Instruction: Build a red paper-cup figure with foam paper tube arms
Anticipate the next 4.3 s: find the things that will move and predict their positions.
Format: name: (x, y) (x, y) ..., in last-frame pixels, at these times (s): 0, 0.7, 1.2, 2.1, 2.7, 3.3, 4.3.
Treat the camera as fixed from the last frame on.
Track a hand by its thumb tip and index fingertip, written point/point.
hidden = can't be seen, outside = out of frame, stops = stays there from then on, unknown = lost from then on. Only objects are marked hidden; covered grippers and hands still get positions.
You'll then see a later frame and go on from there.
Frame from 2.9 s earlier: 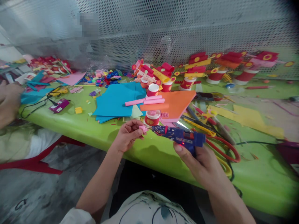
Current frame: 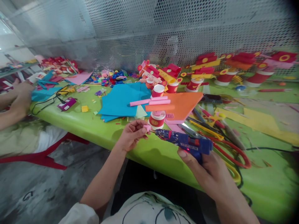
blue hot glue gun: (187, 141) (187, 140) (189, 140) (188, 142) (240, 151) (252, 137) (250, 140)
small pink foam spiral: (147, 128) (148, 130) (148, 130) (147, 129) (147, 130) (140, 117) (147, 115)
left hand: (147, 129)/(146, 125) (149, 131)/(147, 126) (149, 131)/(147, 127) (148, 130)/(146, 125) (147, 131)/(145, 126) (144, 120)/(139, 114) (149, 117)/(145, 113)
right hand: (179, 150)/(184, 156) (179, 148)/(185, 155) (180, 148)/(188, 158) (180, 150)/(186, 158) (221, 155)/(214, 153) (254, 143)/(256, 139) (159, 126)/(164, 125)

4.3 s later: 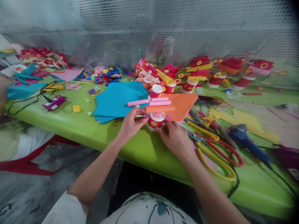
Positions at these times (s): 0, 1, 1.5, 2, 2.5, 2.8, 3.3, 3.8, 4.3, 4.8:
left hand: (148, 118)/(145, 114) (150, 119)/(146, 114) (150, 119)/(146, 109) (150, 119)/(143, 103) (150, 119)/(140, 101) (150, 120)/(141, 101) (149, 120)/(141, 101) (141, 117)/(140, 118) (147, 119)/(146, 117) (149, 120)/(147, 118)

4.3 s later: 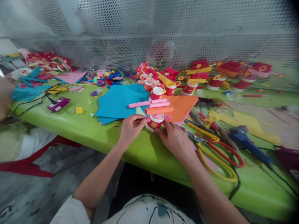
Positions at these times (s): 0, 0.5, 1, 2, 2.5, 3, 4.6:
left hand: (148, 120)/(147, 118) (149, 121)/(148, 120) (150, 121)/(147, 120) (150, 121)/(148, 120) (149, 121)/(145, 119) (148, 124)/(142, 114) (144, 127)/(139, 111)
right hand: (157, 129)/(162, 126) (157, 129)/(162, 128) (157, 127)/(162, 130) (156, 127)/(161, 130) (156, 127)/(162, 130) (157, 129)/(163, 127) (174, 147)/(179, 152)

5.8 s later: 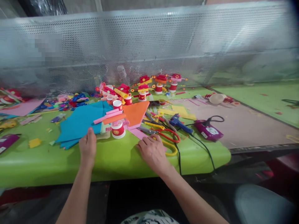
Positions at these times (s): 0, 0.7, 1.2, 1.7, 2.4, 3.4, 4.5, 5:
left hand: (93, 128)/(92, 143) (105, 131)/(101, 143) (101, 132)/(98, 143) (103, 135)/(100, 149) (140, 144)/(143, 146) (143, 141)/(144, 145) (143, 143)/(141, 147) (148, 149)/(144, 155)
right hand: (138, 142)/(140, 146) (148, 143)/(141, 144) (162, 127)/(161, 125) (155, 130)/(151, 127) (137, 141)/(136, 138) (144, 138)/(142, 136) (141, 142)/(140, 140) (145, 141)/(144, 143)

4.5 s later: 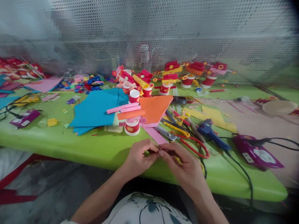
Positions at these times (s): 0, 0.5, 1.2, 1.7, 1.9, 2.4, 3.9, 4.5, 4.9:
left hand: (162, 152)/(158, 155) (166, 160)/(160, 164) (168, 164)/(168, 162) (168, 163)/(159, 168) (165, 158)/(153, 167) (166, 163)/(167, 155) (169, 165)/(170, 152) (169, 164)/(168, 154) (168, 160)/(165, 154)
right hand: (160, 151)/(158, 148) (165, 151)/(163, 153) (171, 151)/(168, 150) (172, 150)/(169, 152) (172, 151)/(169, 153) (207, 144)/(205, 143) (204, 138)/(204, 138) (205, 139)/(205, 138) (192, 128)/(193, 129)

